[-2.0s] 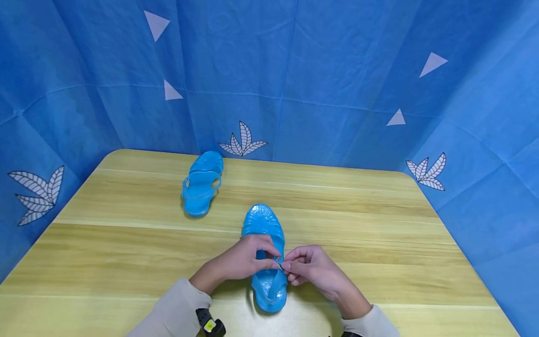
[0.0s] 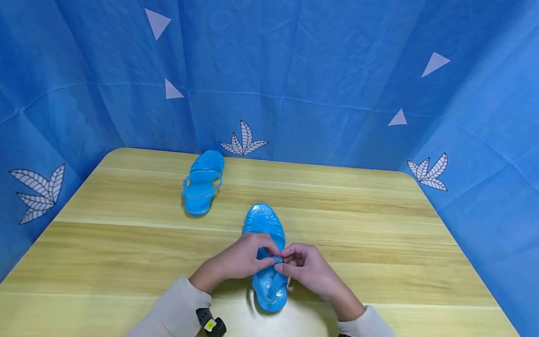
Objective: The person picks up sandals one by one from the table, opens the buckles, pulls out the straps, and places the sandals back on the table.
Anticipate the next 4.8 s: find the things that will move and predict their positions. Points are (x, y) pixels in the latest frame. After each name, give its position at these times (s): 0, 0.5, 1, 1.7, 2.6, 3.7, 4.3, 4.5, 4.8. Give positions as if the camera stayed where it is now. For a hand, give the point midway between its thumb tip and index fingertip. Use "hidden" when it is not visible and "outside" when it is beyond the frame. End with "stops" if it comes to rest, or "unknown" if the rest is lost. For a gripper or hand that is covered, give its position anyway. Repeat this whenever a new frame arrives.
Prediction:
blue plastic sandal: (266, 256) (265, 256) (267, 257) (268, 258) (265, 256) (266, 226) (267, 199) (268, 194) (268, 186)
left hand: (281, 259) (279, 257) (272, 247) (278, 242) (248, 258) (262, 241) (263, 209) (264, 202) (264, 194)
right hand: (278, 262) (279, 262) (283, 262) (281, 263) (281, 266) (283, 238) (282, 209) (281, 203) (281, 195)

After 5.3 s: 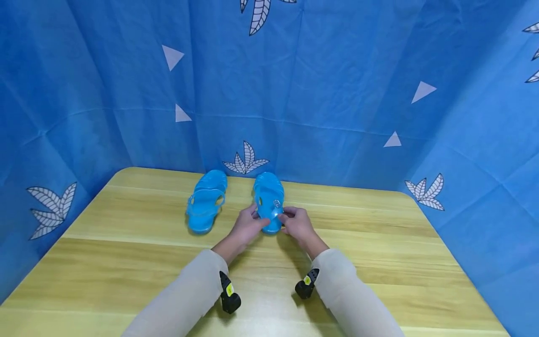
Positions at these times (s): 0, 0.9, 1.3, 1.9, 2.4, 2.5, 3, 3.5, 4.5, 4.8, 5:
blue plastic sandal: (206, 200) (206, 200) (206, 200) (206, 200) (206, 199) (206, 200) (208, 205) (209, 226) (220, 268) (228, 281) (236, 288)
left hand: (263, 209) (215, 227) (198, 228) (188, 208) (193, 199) (193, 199) (195, 207) (194, 229) (203, 277) (210, 289) (218, 295)
right hand: (282, 211) (247, 216) (234, 213) (229, 202) (224, 195) (223, 195) (223, 198) (225, 217) (236, 266) (243, 280) (251, 286)

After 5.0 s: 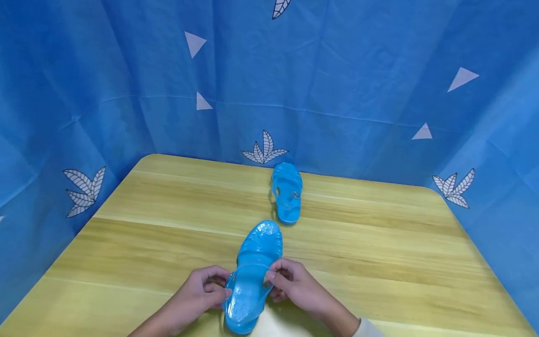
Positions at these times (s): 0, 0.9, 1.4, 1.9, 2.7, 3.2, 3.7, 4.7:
blue plastic sandal: (253, 275) (287, 277) stops
left hand: (236, 281) (272, 285) (277, 285) (282, 284) (276, 283) (271, 297) (269, 295) (275, 290)
right hand: (268, 275) (302, 274) (304, 268) (284, 268) (276, 285) stops

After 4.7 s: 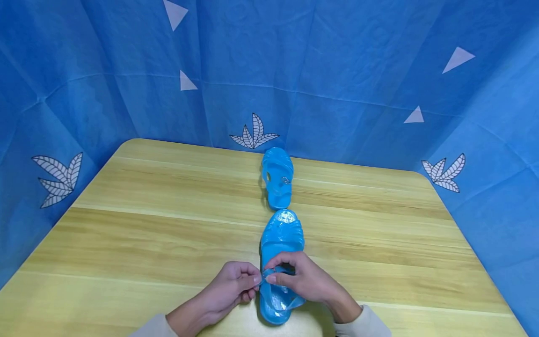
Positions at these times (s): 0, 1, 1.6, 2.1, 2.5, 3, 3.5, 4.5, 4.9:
right hand: (266, 273) (268, 271) (268, 270) (267, 272) (266, 272) (265, 271) (264, 262) (264, 271) (264, 267)

